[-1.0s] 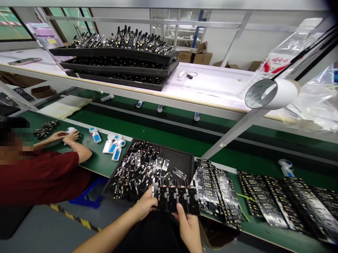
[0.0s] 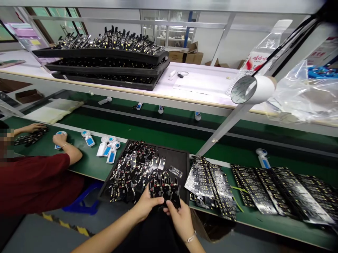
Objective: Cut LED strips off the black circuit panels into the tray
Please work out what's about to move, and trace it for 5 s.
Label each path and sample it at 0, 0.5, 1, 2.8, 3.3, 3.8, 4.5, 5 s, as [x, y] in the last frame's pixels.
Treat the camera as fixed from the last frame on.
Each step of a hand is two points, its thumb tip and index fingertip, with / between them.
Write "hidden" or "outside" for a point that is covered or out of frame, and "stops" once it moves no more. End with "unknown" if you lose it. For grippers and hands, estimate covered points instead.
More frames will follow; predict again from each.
black LED circuit panel: hidden [214, 182] [214, 178] [166, 196] [166, 200] [159, 191] [160, 187] [162, 186]
left hand: [163, 199]/[159, 182] [165, 196]/[162, 184] [154, 192]/[152, 178] [152, 192]/[149, 177] [158, 203]/[157, 181] [152, 195]/[155, 182] [160, 196]/[157, 177] [158, 191]/[156, 175]
right hand: [168, 200]/[167, 203] [168, 196]/[166, 202] [207, 182]/[215, 181] unknown

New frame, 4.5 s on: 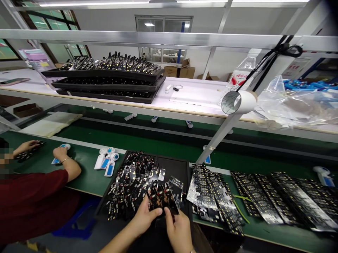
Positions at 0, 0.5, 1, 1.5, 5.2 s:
black LED circuit panel: [163, 198] [162, 198] [165, 196] [171, 193] hidden
left hand: [162, 209]/[158, 188] [160, 204]/[157, 187] [167, 204]/[158, 185] [171, 200]/[162, 181] [141, 206]/[156, 201]
right hand: [168, 210]/[163, 213] [163, 210]/[163, 219] [171, 204]/[170, 214] [176, 202]/[174, 211] unknown

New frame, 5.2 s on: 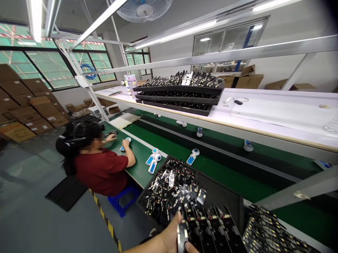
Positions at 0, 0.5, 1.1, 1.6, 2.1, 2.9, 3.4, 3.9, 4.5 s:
black LED circuit panel: [211, 232] [201, 224] [203, 222] [202, 217] [204, 221] [205, 214] hidden hidden hidden
black LED circuit panel: hidden hidden hidden hidden hidden outside [288, 252] outside outside
left hand: [186, 217]/[201, 222] [193, 237]/[188, 205] [195, 223]/[187, 202] [195, 226]/[191, 204] [198, 213]/[192, 199] [207, 225]/[204, 218] [190, 228]/[188, 213] [194, 234]/[197, 217] [191, 250]/[194, 230]

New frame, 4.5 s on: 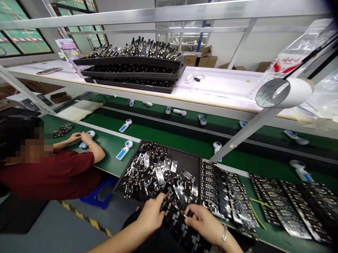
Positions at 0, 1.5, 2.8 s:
black LED circuit panel: [181, 221] [179, 194] [176, 187]
left hand: [164, 212]/[166, 197] [179, 208]/[179, 192] [167, 189]/[168, 184]
right hand: [187, 220]/[186, 218] [186, 201]/[181, 193] [183, 197]/[182, 187]

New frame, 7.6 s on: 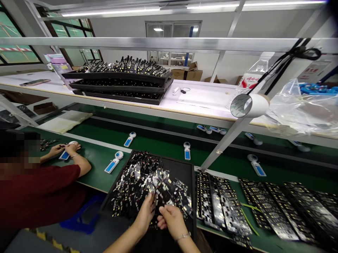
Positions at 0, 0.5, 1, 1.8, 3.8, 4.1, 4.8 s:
black LED circuit panel: [230, 205] [230, 205] [230, 205] [230, 205] [182, 222] [175, 209] [169, 208]
left hand: [152, 194]/[157, 190] [158, 206]/[155, 191] [145, 208]/[148, 206] [162, 210]/[162, 195] [164, 205]/[166, 198] [167, 205]/[164, 198] [161, 202]/[158, 193]
right hand: [160, 205]/[159, 215] [172, 192]/[173, 185] [170, 180]/[168, 184] [167, 203]/[167, 210] [186, 204]/[177, 230] [191, 188]/[179, 209] [176, 201]/[172, 199]

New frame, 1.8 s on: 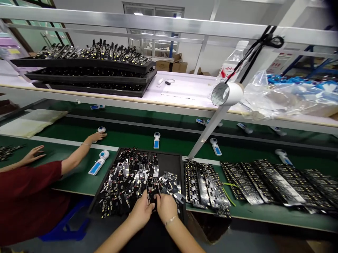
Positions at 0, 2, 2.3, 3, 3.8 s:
black LED circuit panel: [214, 186] [171, 209] [165, 199] [158, 199] [150, 190]
left hand: [153, 202]/[152, 188] [154, 197]/[156, 190] [157, 197]/[154, 191] [151, 195]/[148, 187] [153, 198]/[149, 193]
right hand: [157, 195]/[158, 201] [175, 193]/[167, 218] [178, 177]/[169, 198] [165, 192]/[162, 190] [156, 197]/[155, 197]

